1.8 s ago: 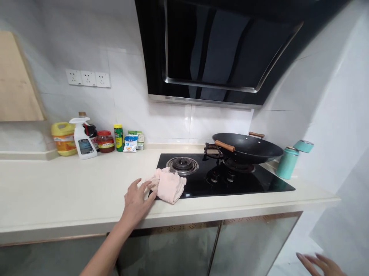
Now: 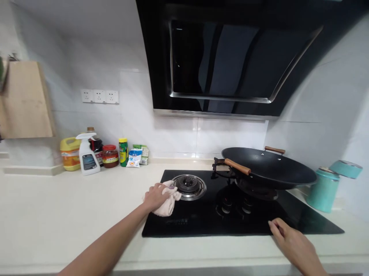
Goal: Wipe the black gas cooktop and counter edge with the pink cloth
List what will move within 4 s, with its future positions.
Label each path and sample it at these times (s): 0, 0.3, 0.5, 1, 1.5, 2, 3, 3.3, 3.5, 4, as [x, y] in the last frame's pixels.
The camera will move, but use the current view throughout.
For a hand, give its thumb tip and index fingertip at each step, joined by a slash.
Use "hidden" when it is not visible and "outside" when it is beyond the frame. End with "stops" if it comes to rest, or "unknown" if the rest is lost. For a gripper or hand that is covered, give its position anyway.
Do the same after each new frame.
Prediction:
pink cloth: [166, 199] [167, 180] [171, 172] [200, 172] [216, 182] [215, 194] [189, 248] [187, 275] [177, 267] outside
left hand: [167, 194]/[167, 189] [171, 173]/[166, 171] [177, 166]/[171, 167] [207, 168]/[200, 167] [224, 181]/[217, 176] [221, 192]/[216, 186] [193, 245]/[188, 235] [186, 273]/[187, 262] [177, 247]/[174, 239] outside/[272, 273]

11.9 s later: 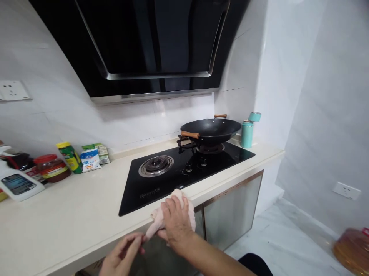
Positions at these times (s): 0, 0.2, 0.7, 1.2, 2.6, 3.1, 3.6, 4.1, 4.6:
pink cloth: [175, 214] [167, 218] [203, 200] [238, 180] [207, 186] [247, 164] [254, 173] [252, 178] [213, 176]
right hand: [154, 233]/[159, 204] [149, 237]/[151, 212] [202, 206]/[200, 189] [237, 173]/[239, 161] [201, 180]/[201, 178] [244, 156]/[246, 157] [254, 165]/[256, 164] [250, 172]/[246, 164] [211, 174]/[204, 167]

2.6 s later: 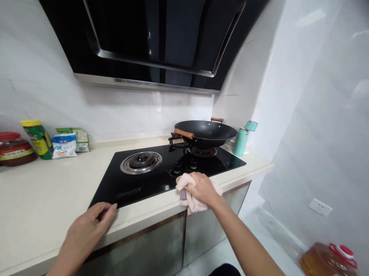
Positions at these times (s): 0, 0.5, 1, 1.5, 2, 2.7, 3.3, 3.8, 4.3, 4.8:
pink cloth: [194, 193] [237, 173] [243, 184] [242, 189] [203, 182] [200, 187] [147, 197] [135, 199] [144, 195] [156, 192]
right hand: [189, 186]/[189, 183] [236, 165]/[237, 165] [244, 176]/[247, 174] [241, 182]/[238, 173] [201, 180]/[193, 172] [187, 186]/[190, 181] [128, 190]/[128, 187] [163, 174]/[159, 175] [199, 172]/[201, 171] [200, 173]/[201, 172]

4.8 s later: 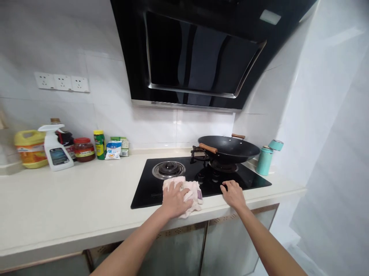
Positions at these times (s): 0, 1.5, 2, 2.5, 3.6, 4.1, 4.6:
pink cloth: [183, 195] [146, 182] [146, 180] [146, 179] [172, 156] [189, 162] [192, 170]
left hand: [192, 201]/[189, 191] [154, 176]/[149, 171] [154, 174]/[148, 170] [153, 174]/[148, 170] [180, 156]/[175, 155] [197, 162]/[192, 160] [199, 174]/[196, 170]
right hand: [222, 185]/[223, 185] [233, 184]/[233, 178] [285, 233]/[282, 231] [271, 215]/[270, 217] [236, 187]/[238, 189] [238, 185]/[237, 189] [240, 185]/[238, 189]

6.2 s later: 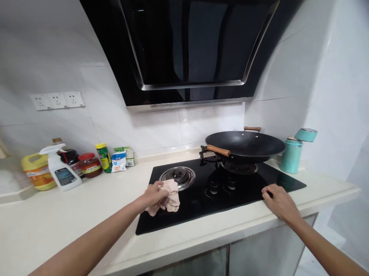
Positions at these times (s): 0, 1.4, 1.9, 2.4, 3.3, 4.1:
pink cloth: [165, 197] hidden [178, 163] [200, 168] [184, 188] [164, 190]

